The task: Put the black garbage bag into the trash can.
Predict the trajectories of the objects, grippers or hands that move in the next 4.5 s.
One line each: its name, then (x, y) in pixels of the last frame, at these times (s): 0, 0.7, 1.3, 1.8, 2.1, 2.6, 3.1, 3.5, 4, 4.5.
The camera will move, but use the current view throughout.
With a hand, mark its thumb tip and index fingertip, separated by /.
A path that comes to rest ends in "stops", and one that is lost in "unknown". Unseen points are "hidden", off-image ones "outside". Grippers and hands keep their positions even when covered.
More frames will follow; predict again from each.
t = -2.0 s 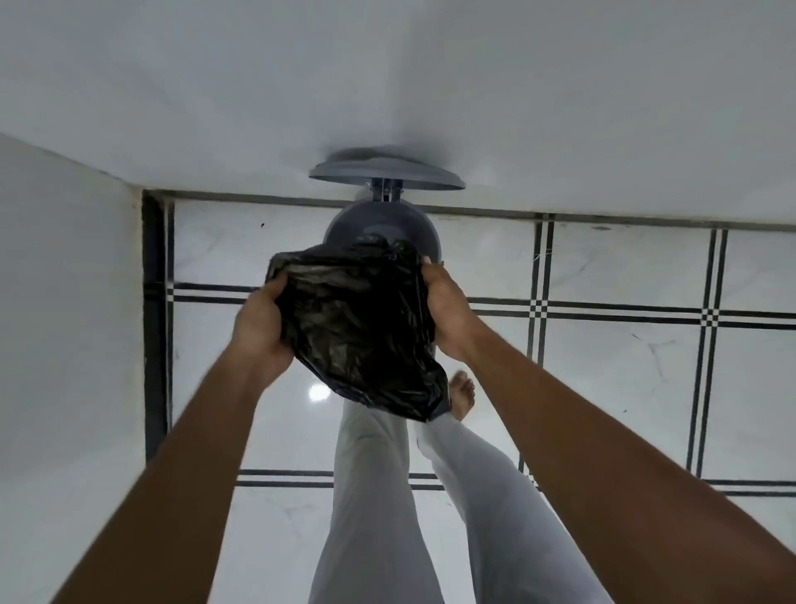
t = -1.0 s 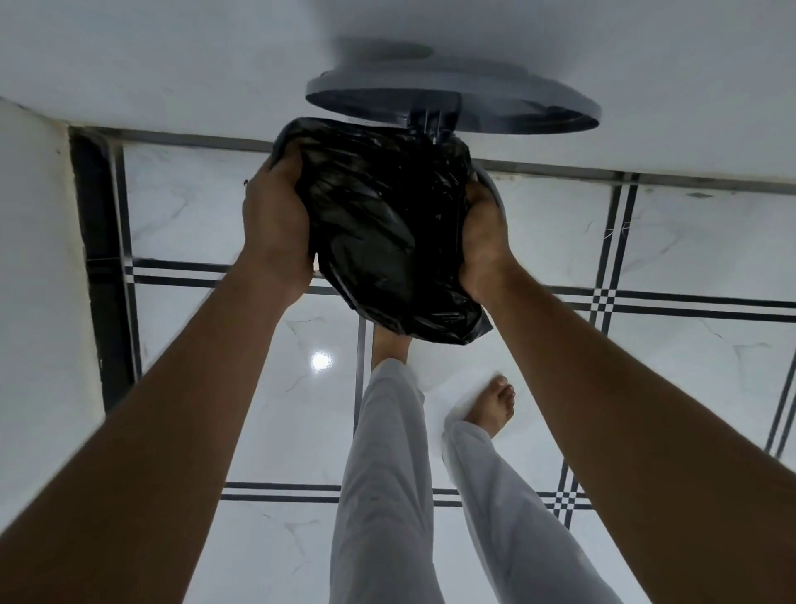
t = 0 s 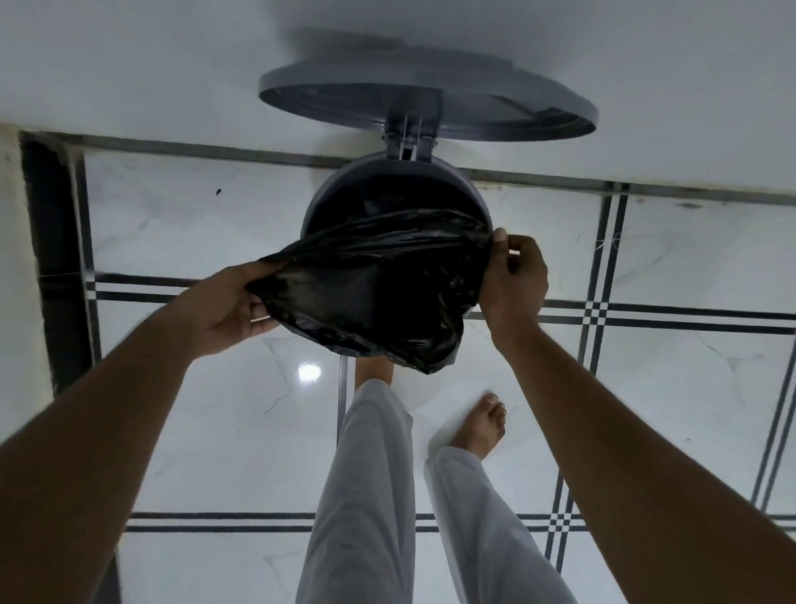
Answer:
black garbage bag: (377, 284) (392, 301) (394, 271) (392, 247) stops
left hand: (283, 266)/(297, 264) (299, 356)/(290, 340) (289, 258)/(299, 250) (290, 176)/(296, 182) (308, 177)/(316, 177) (324, 164)/(325, 180) (306, 213)/(309, 215) (296, 268)/(312, 289) (313, 299)/(320, 294) (315, 307)/(325, 298)
right hand: (503, 231)/(494, 247) (473, 330)/(505, 294) (509, 274)/(509, 269) (492, 185)/(487, 192) (485, 177)/(487, 189) (464, 164)/(467, 183) (528, 209)/(512, 215) (461, 273)/(476, 314) (499, 294)/(490, 301) (494, 296)/(482, 290)

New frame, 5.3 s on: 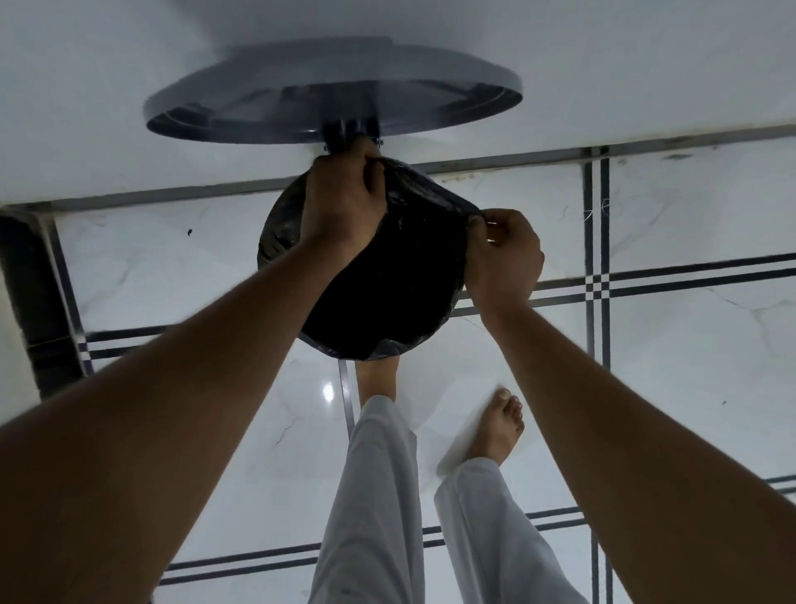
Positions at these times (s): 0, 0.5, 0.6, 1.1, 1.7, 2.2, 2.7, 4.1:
left hand: (375, 161)/(373, 160) (396, 195)/(384, 167) (404, 179)/(387, 166) (388, 148)/(367, 142) (266, 134)/(305, 189) (252, 286)/(290, 304) (232, 318)/(264, 332) (394, 260)/(364, 237)
right hand: (483, 218)/(482, 218) (454, 226)/(453, 223) (454, 217)/(445, 225) (456, 197)/(449, 234) (471, 213)/(455, 236) (449, 287)/(424, 291) (478, 284)/(453, 300) (460, 286)/(440, 307)

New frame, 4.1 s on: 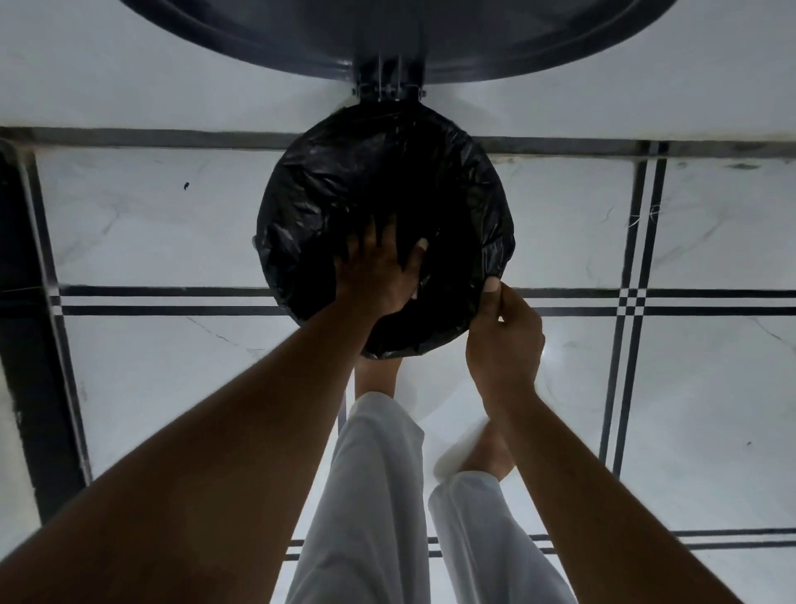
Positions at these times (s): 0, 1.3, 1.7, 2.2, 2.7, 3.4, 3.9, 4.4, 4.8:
round gray trash can lid: (396, 25) (396, 25) (396, 25) (396, 25) (396, 25) (396, 25) (396, 25) (396, 25) outside
left hand: (420, 242)/(388, 212) (258, 129)/(288, 186) (307, 86)/(324, 132) (330, 93)/(335, 122) (237, 179)/(261, 228) (249, 293)/(311, 307) (254, 217)/(279, 242) (255, 203)/(234, 207) outside
right hand: (498, 281)/(470, 303) (506, 162)/(494, 187) (480, 97)/(459, 143) (479, 95)/(455, 144) (546, 187)/(521, 207) (523, 272)/(479, 278) (518, 216)/(494, 242) (497, 213)/(527, 213) outside

